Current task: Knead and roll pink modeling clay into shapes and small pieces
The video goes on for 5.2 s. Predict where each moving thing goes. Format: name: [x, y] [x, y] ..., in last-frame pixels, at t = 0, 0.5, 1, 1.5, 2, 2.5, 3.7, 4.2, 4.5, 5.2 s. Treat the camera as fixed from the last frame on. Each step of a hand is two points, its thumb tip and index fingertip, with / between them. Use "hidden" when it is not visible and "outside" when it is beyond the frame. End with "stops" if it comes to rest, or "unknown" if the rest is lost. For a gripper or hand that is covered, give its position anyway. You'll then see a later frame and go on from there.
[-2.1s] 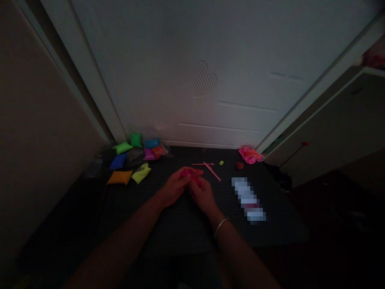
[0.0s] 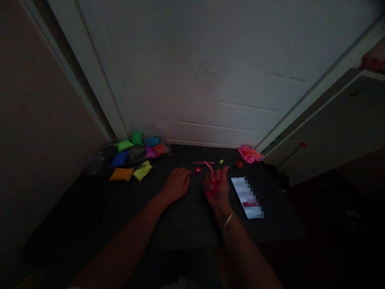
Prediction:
large pink clay lump: [213, 188] [199, 168] [193, 172] [190, 180] [192, 178] hidden [167, 258] hidden hidden hidden
left hand: [191, 179]/[195, 175] [197, 180]/[196, 161] [195, 177]/[196, 170] [195, 174]/[194, 169] [190, 169]/[194, 173] [179, 179]/[190, 170] [163, 225]/[185, 213] [168, 230]/[186, 214] [168, 226]/[184, 212] [186, 228]/[200, 222]
right hand: [226, 166]/[217, 180] [209, 169]/[208, 161] [198, 174]/[197, 167] [194, 177]/[193, 168] [188, 182]/[191, 166] [159, 204]/[171, 167] [160, 275]/[161, 230] outside/[143, 253] [159, 281]/[156, 239] [171, 238]/[175, 201]

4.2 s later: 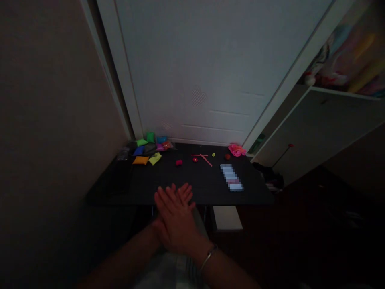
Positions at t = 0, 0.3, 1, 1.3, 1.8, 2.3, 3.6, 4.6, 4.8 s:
left hand: [173, 187]/[185, 181] [173, 187]/[184, 182] [184, 188]/[194, 185] [189, 184]/[196, 183] [186, 176]/[191, 179] [188, 174]/[189, 171] [189, 180]/[187, 170] [174, 176]/[176, 166] [172, 176]/[175, 166]
right hand: [161, 215]/[160, 188] [168, 208]/[167, 186] [175, 188]/[177, 169] [181, 179]/[183, 163] [188, 185]/[187, 175] [191, 178]/[189, 170] [188, 172]/[186, 165] [182, 185]/[180, 174] [182, 173]/[187, 162]

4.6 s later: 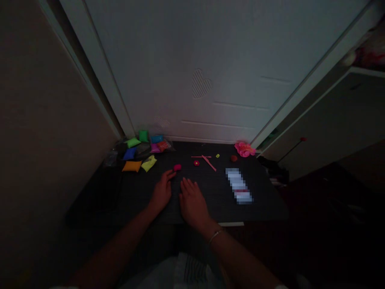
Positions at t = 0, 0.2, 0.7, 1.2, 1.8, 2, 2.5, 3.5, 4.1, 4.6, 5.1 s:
left hand: [172, 183]/[174, 172] [170, 184]/[173, 171] [169, 182]/[172, 171] [167, 181]/[170, 171] [168, 181]/[172, 173] [175, 183]/[179, 176] [190, 191]/[194, 184] [189, 189]/[191, 183] [187, 189]/[189, 181] [187, 188]/[188, 183] [179, 188]/[180, 176]
right hand: [181, 195]/[179, 182] [182, 179]/[187, 166] [182, 179]/[187, 165] [178, 181]/[182, 165] [180, 184]/[187, 165] [204, 181]/[204, 169] [192, 192]/[191, 184] [191, 190]/[189, 183] [190, 191]/[188, 181] [190, 190]/[188, 182] [188, 193]/[186, 183]

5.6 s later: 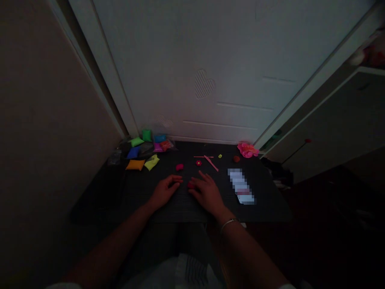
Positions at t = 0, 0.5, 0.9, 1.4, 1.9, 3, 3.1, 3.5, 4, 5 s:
large pink clay lump: [191, 185] [191, 186] [189, 183] [189, 176] [190, 177] [191, 179] [192, 179] [191, 177] [187, 175] [193, 177]
left hand: [179, 184]/[182, 179] [178, 183]/[180, 179] [185, 179]/[186, 174] [191, 175]/[193, 175] [191, 175]/[193, 176] [195, 180]/[197, 178] [194, 177]/[196, 176] [191, 174]/[193, 175] [188, 171]/[191, 172] [193, 175]/[195, 174]
right hand: [191, 192]/[188, 185] [190, 190]/[188, 182] [188, 187]/[187, 176] [186, 183]/[184, 168] [185, 183]/[183, 168] [184, 185]/[180, 175] [184, 186]/[181, 172] [185, 184]/[183, 170] [189, 177]/[186, 169] [185, 185]/[184, 169]

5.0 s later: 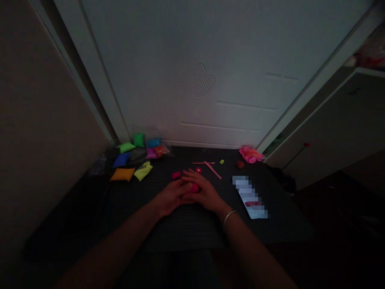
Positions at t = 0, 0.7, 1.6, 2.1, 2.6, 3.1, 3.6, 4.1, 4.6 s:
large pink clay lump: [193, 188] [188, 185] [181, 188] [180, 190] [181, 187] [185, 184] [187, 189] [188, 188] [191, 191]
left hand: [193, 185]/[195, 184] [188, 179]/[194, 183] [177, 172]/[188, 182] [177, 172]/[186, 184] [177, 171]/[186, 178] [179, 174]/[188, 178] [188, 182]/[193, 185] [187, 180]/[193, 183] [193, 189]/[195, 189]
right hand: [184, 198]/[182, 177] [183, 198]/[184, 174] [178, 203]/[178, 178] [177, 205]/[176, 182] [181, 197]/[181, 175] [184, 192]/[183, 177] [182, 197]/[181, 183] [181, 197]/[181, 181] [181, 202]/[179, 184]

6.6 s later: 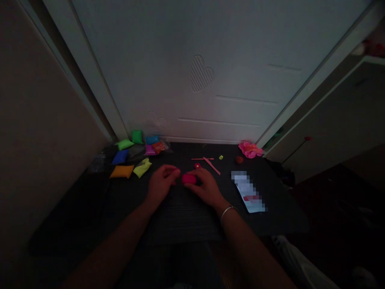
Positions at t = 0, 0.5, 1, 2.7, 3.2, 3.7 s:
left hand: [180, 172]/[177, 168] [182, 187]/[183, 179] [165, 175]/[169, 170] [172, 186]/[186, 178] unknown
right hand: [186, 186]/[186, 175] [186, 189]/[185, 178] [168, 197]/[174, 190] [161, 196]/[162, 172] unknown

